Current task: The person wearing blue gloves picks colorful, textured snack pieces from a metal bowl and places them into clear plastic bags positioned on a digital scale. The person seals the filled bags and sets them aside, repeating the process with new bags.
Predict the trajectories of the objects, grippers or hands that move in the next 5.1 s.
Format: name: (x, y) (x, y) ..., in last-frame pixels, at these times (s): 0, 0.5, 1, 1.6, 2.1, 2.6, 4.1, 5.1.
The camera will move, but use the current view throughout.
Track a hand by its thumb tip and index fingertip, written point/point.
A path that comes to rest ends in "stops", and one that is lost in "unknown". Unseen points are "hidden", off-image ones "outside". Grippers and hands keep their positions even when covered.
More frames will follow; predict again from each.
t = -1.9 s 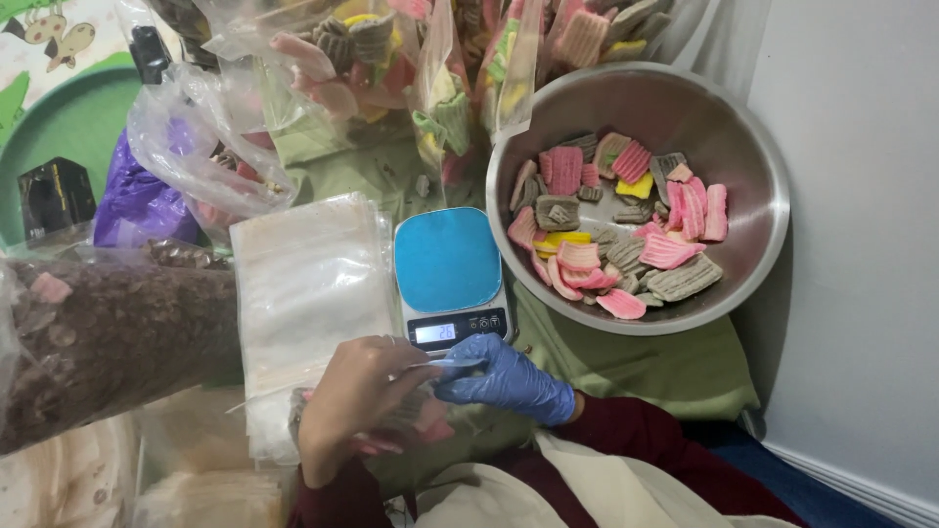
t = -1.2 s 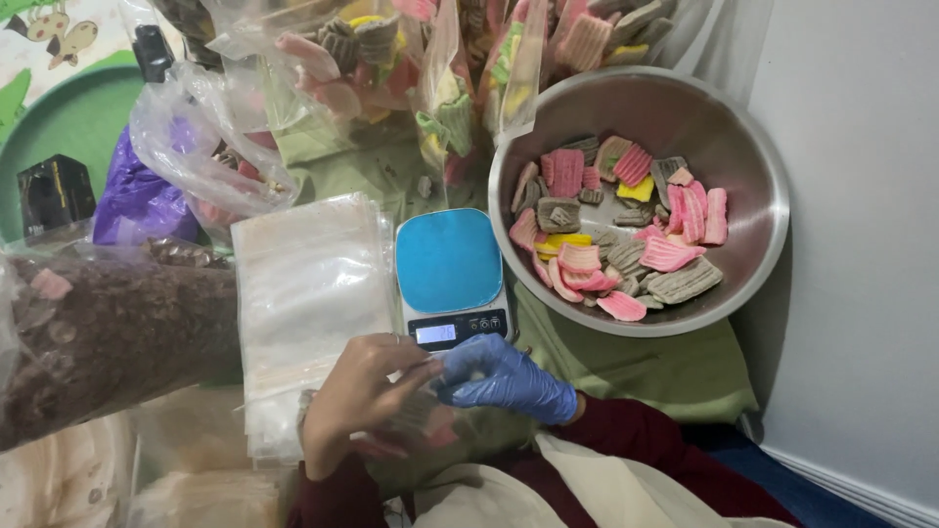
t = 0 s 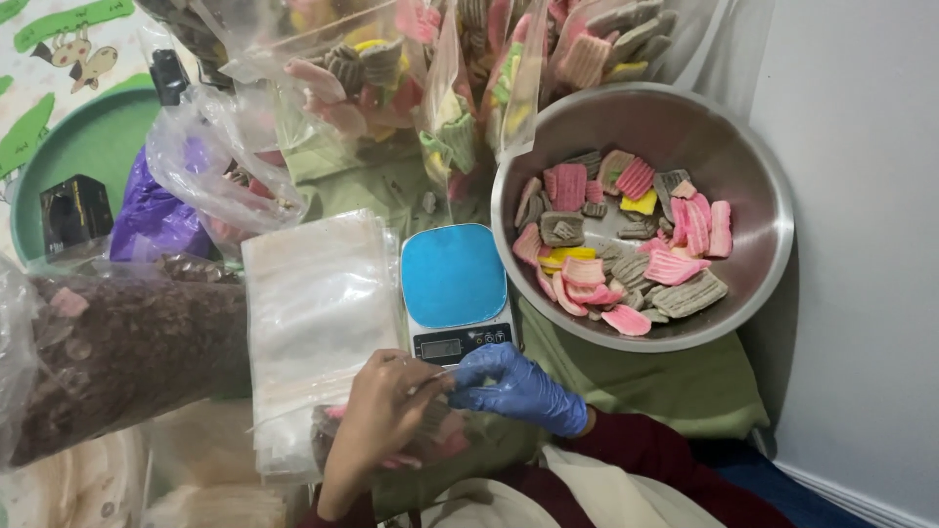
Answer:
left hand: (452, 384)/(448, 386) (427, 376)/(428, 368) (434, 378)/(437, 370) (433, 401)/(429, 411) (439, 405)/(435, 410) (436, 404)/(436, 409) (439, 400)/(447, 397) (427, 401)/(429, 404)
right hand: (449, 405)/(441, 390) (450, 411)/(453, 411) (451, 411)/(460, 412) (446, 413)/(467, 417) (447, 416)/(447, 416) (447, 432)/(466, 424) (446, 413)/(446, 411) (441, 415)/(445, 407)

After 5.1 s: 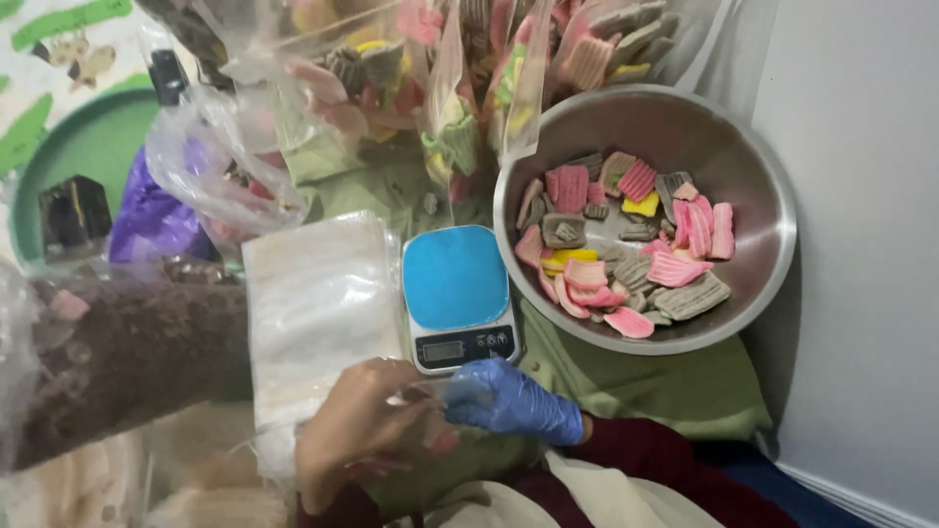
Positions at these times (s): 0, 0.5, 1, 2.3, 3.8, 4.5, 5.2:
clear bag filled with pink and grey snacks: (393, 434) (386, 407) (377, 409) (354, 410) (275, 187) (360, 131) (354, 133)
left hand: (427, 402)/(430, 406) (418, 361)/(420, 365) (428, 361)/(423, 373) (375, 364)/(374, 371) (258, 193)/(213, 201) (337, 135)/(335, 113) (359, 237)/(308, 204)
right hand: (442, 416)/(446, 408) (440, 395)/(421, 354) (437, 383)/(434, 374) (425, 385)/(435, 383) (445, 363)/(436, 354) (451, 362)/(444, 354) (399, 237)/(403, 218)

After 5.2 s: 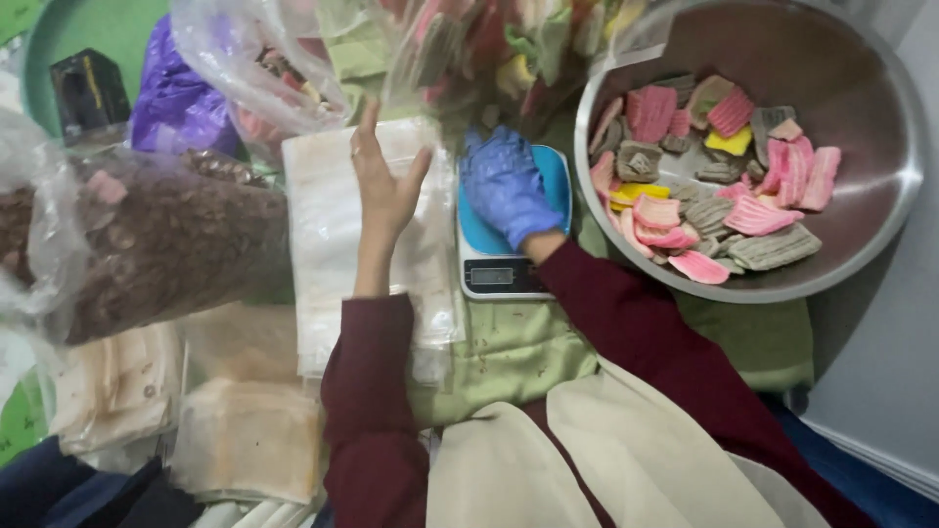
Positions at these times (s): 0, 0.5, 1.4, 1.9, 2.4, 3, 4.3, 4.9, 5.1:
clear plastic zip bag: (367, 246) (367, 246) (378, 261) (226, 221) (444, 270) (422, 268) (457, 278) (469, 293) (465, 293)
left hand: (426, 148)/(374, 104) (369, 263)/(295, 235) (359, 279)/(287, 259) (292, 315)/(290, 301) (404, 323)/(390, 322) (516, 316)/(503, 286) (508, 339)/(533, 325) (581, 362)/(599, 374) (593, 362)/(603, 381)
right hand: (466, 153)/(472, 132) (466, 164)/(480, 132) (614, 226)/(622, 189) (496, 326)/(482, 286) (518, 289)/(494, 259) (527, 295)/(506, 259) (505, 297)/(444, 283) (365, 224)/(410, 226) (363, 256)/(396, 204)

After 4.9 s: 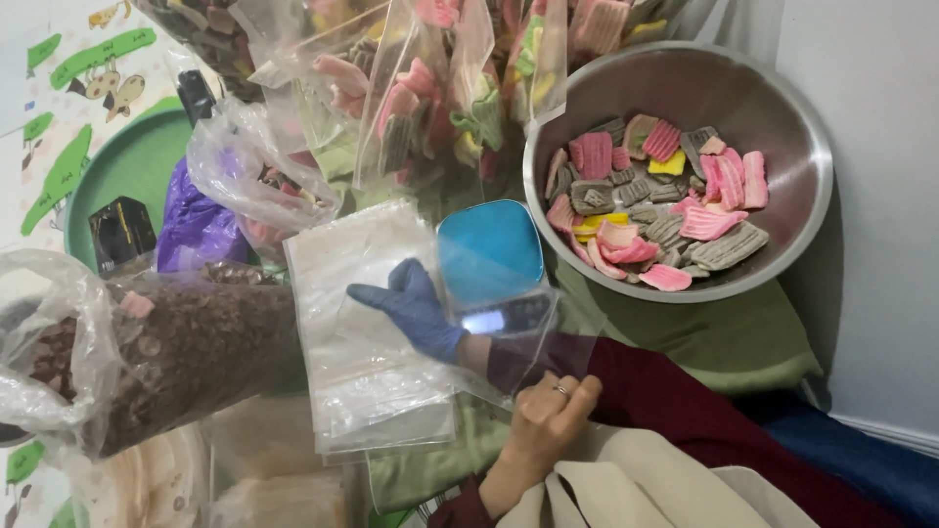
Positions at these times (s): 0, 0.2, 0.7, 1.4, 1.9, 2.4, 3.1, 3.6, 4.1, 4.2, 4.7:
clear plastic zip bag: (455, 330) (451, 331) (416, 347) (461, 324) (473, 321) (454, 265) (451, 213) (469, 222) (472, 214) (472, 210) (478, 215)
bunch of pink and yellow snack pieces: (615, 238) (615, 238) (615, 238) (615, 238) (615, 238) (607, 243) (607, 228) (602, 204) (627, 123) (626, 131) (579, 176)
left hand: (569, 376)/(589, 385) (580, 374)/(594, 391) (526, 406)/(486, 357) (455, 365)/(445, 316) (459, 362)/(452, 312) (443, 291)/(459, 238) (438, 230)/(455, 174) (451, 225)/(468, 178) (448, 217)/(459, 168) (450, 216)/(461, 167) (454, 222)/(464, 172)
right hand: (357, 288)/(397, 283) (356, 313)/(384, 268) (490, 340)/(407, 319) (627, 278)/(580, 275) (666, 250)/(633, 193) (639, 262)/(581, 215) (640, 259)/(597, 223) (622, 236)/(594, 187) (643, 145)/(613, 110) (635, 157)/(612, 116) (592, 191)/(567, 167)

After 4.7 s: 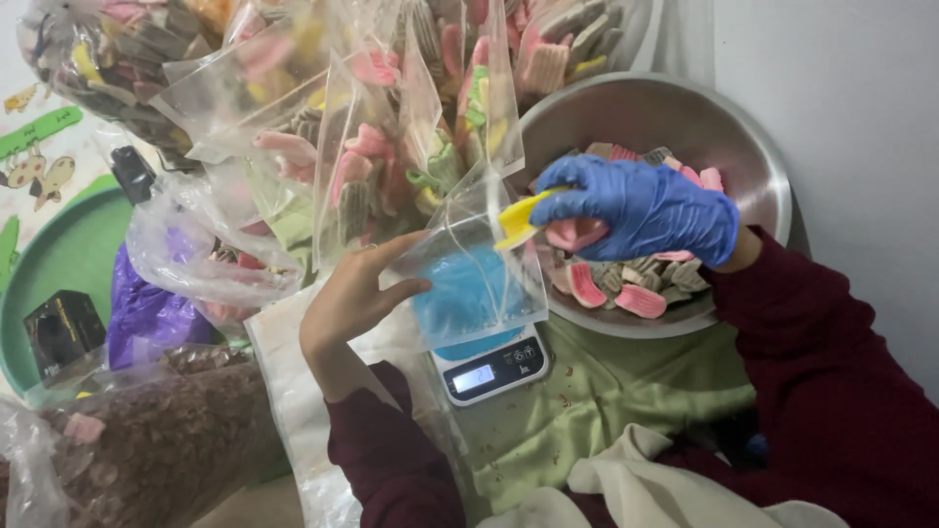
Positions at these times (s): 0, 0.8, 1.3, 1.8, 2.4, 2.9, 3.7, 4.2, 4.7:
clear plastic zip bag: (452, 277) (453, 273) (460, 274) (465, 274) (478, 270) (485, 284) (470, 266) (481, 264) (478, 251)
bunch of pink and yellow snack pieces: (550, 226) (537, 217) (552, 200) (511, 245) (418, 286) (436, 296) (422, 304) (430, 300) (431, 284)
bunch of grey ridged snack pieces: hidden hidden hidden hidden hidden hidden (594, 235) (579, 233) (571, 223)
left hand: (427, 289)/(430, 236) (427, 286)/(428, 235) (432, 288)/(434, 233) (436, 284)/(435, 231) (453, 293)/(447, 223) (483, 319)/(484, 217) (430, 284)/(451, 236) (443, 278)/(462, 234) (439, 270)/(452, 217)
right hand: (566, 241)/(537, 221) (529, 231)/(521, 171) (536, 202)/(536, 156) (555, 199)/(532, 163) (520, 255)/(518, 246) (530, 234)/(508, 246) (566, 235)/(549, 195) (577, 268)/(552, 203) (569, 259)/(539, 181)

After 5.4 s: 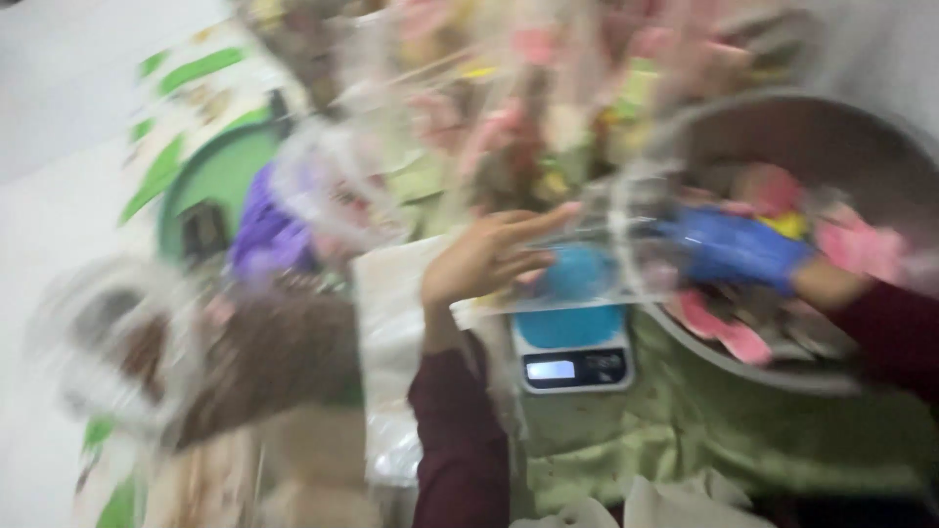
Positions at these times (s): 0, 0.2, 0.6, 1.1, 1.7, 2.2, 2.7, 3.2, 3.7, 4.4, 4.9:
bunch of grey ridged snack pieces: (703, 228) (703, 223) (705, 215) (772, 176) (723, 198) (713, 207) (736, 225) (720, 249) (659, 274) (646, 261) (651, 261)
pink ridged snack pieces: hidden hidden hidden hidden (703, 264) (703, 264) (703, 264) (703, 264) (703, 264) (691, 250) (684, 242)
left hand: (553, 263)/(575, 211) (546, 259)/(565, 206) (558, 266)/(577, 214) (558, 268)/(580, 211) (564, 265)/(586, 207) (571, 271)/(591, 216) (570, 275)/(592, 220) (570, 273)/(593, 221) (567, 270)/(589, 220) (572, 262)/(592, 210) (571, 262)/(591, 210)
right hand: (686, 259)/(658, 233) (720, 200)/(677, 237) (718, 214)/(712, 210) (755, 187)/(737, 160) (721, 195)/(695, 171) (704, 208)/(708, 174) (806, 160)/(740, 174) (740, 227)/(728, 226) (695, 196)/(698, 179) (673, 314)/(663, 261) (691, 275)/(674, 221)

